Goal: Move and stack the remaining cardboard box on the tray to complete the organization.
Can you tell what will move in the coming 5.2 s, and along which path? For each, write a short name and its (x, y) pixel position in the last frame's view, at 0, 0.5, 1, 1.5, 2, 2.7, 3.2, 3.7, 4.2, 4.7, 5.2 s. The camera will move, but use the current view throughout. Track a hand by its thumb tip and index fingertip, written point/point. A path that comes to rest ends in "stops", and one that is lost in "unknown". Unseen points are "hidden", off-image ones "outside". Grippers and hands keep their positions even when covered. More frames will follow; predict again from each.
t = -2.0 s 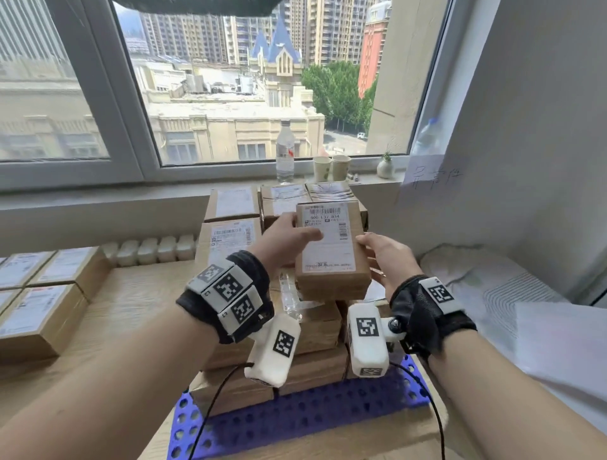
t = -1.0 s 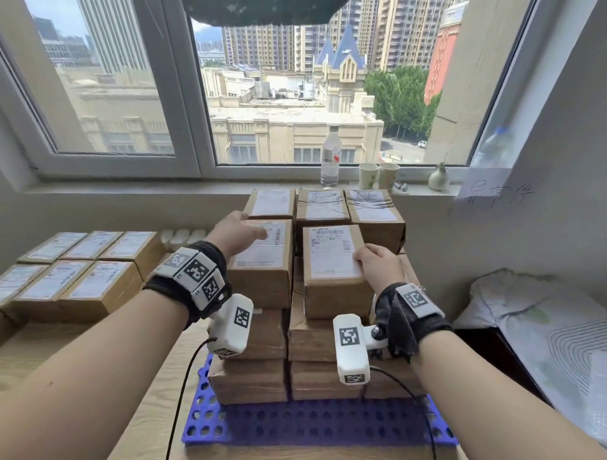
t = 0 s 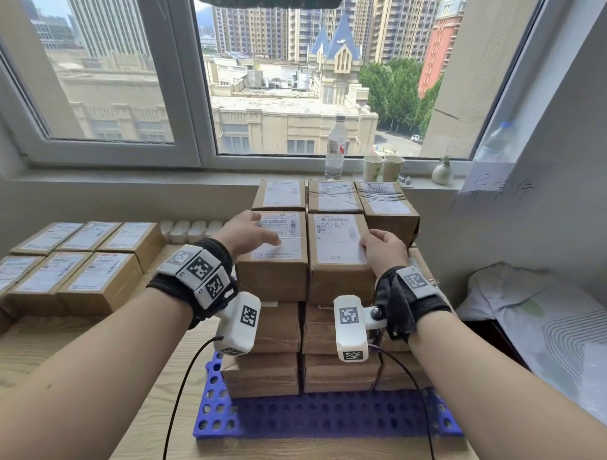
left hand: (279, 244)/(261, 218) (277, 228)/(259, 207) (254, 249)/(251, 233) (128, 328)/(133, 315) outside outside outside outside outside outside outside/(24, 276)
right hand: (364, 234)/(366, 230) (368, 220)/(368, 215) (307, 233)/(297, 230) (176, 309)/(151, 313) (53, 339)/(27, 342) (18, 297)/outside (3, 299)/outside outside outside outside (52, 287)/(40, 291)

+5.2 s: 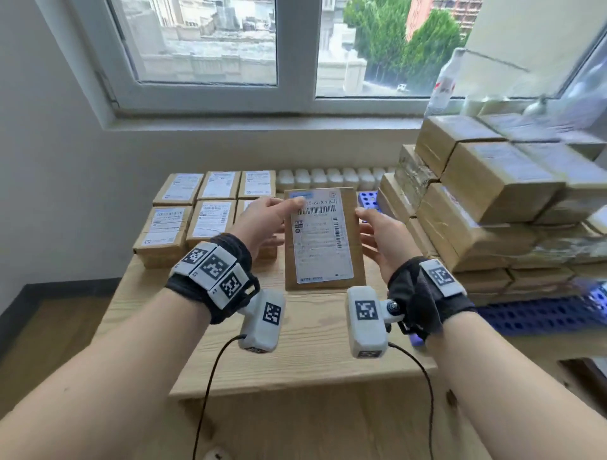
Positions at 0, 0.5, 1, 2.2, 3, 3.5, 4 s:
cardboard box with blue-marked label: (322, 238) (526, 184) outside outside outside outside outside
left hand: (304, 195)/(298, 208) (496, 124)/(461, 140) outside outside (538, 125)/(512, 121) (516, 141)/(493, 135) (529, 127)/(510, 121)
right hand: (356, 212)/(349, 216) (586, 138)/(565, 151) outside outside outside outside outside

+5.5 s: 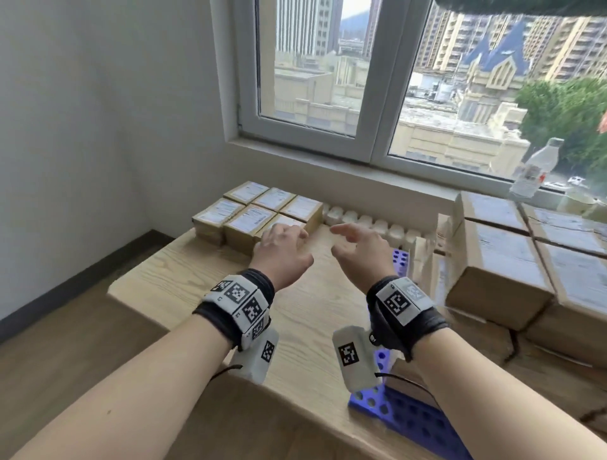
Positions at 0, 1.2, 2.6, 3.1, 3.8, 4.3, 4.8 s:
creased cardboard box with white label: (217, 219) (217, 219) (221, 219) (215, 213) (247, 181) (315, 187) (431, 196)
left hand: (310, 254)/(305, 234) (222, 206)/(222, 202) (214, 206)/(217, 212) (209, 197)/(209, 204) (243, 159)/(244, 171) (315, 144)/(319, 168) (429, 145)/(421, 172)
right hand: (334, 244)/(327, 228) (260, 212)/(254, 210) (225, 221)/(234, 223) (224, 213)/(232, 213) (264, 180)/(263, 183) (345, 183)/(331, 187) (482, 194)/(470, 202)

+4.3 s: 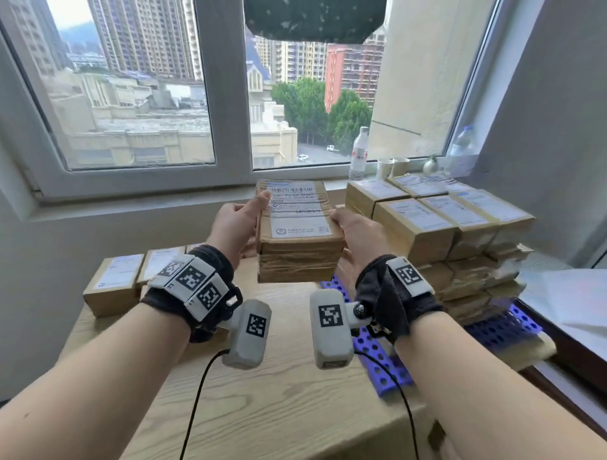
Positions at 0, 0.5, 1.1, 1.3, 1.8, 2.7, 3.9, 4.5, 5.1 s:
creased cardboard box with white label: (298, 229) (394, 197) (455, 150) (464, 144) (459, 155) (452, 169) stops
left hand: (271, 186)/(264, 208) (369, 158)/(357, 180) (434, 125)/(422, 140) (444, 121)/(432, 135) (445, 142)/(441, 149) (442, 156)/(436, 162) (431, 145)/(417, 147) (295, 235)/(295, 231) (158, 316)/(160, 314)
right hand: (328, 213)/(321, 222) (429, 183)/(432, 191) (479, 140)/(485, 142) (485, 133)/(491, 135) (475, 147)/(483, 146) (470, 156)/(468, 157) (447, 148)/(450, 142) (326, 233)/(320, 230) (219, 294)/(206, 295)

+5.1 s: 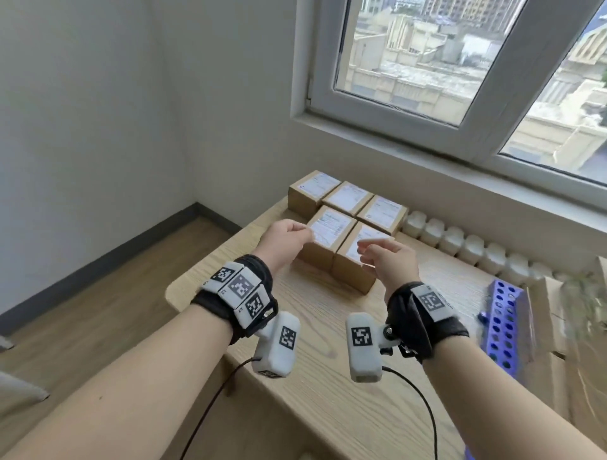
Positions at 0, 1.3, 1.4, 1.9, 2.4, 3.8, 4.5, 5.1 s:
small cardboard box with white label: (314, 192) (310, 186) (311, 187) (301, 187) (299, 175) outside outside outside
left hand: (312, 233)/(315, 233) (297, 171)/(297, 174) (298, 173)/(299, 176) (292, 177)/(295, 179) (287, 158)/(292, 166) (605, 209)/(600, 198) outside outside
right hand: (369, 253)/(357, 245) (317, 185)/(325, 185) (317, 186)/(326, 186) (301, 188)/(302, 187) (303, 179)/(313, 175) outside outside outside

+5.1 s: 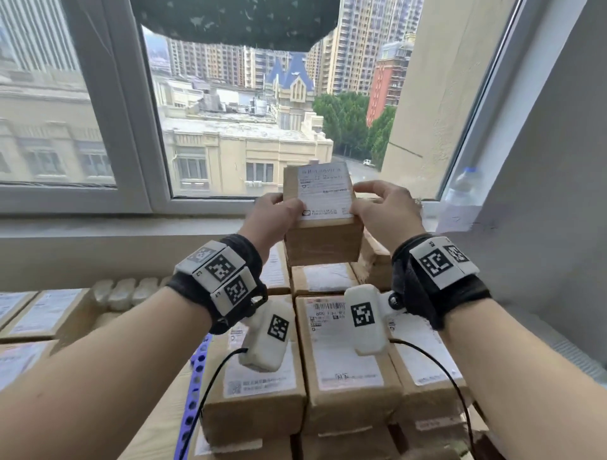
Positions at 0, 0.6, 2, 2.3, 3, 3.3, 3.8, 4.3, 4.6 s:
small cardboard box with white label: (322, 212) (322, 239) (308, 255) (308, 255) (308, 255) hidden hidden hidden hidden
left hand: (304, 203)/(302, 200) (303, 215)/(292, 214) (297, 210)/(285, 205) (261, 204)/(258, 203) outside outside outside outside outside
right hand: (351, 200)/(346, 186) (352, 219)/(343, 214) (347, 211)/(337, 201) (289, 227)/(275, 220) outside outside outside outside outside

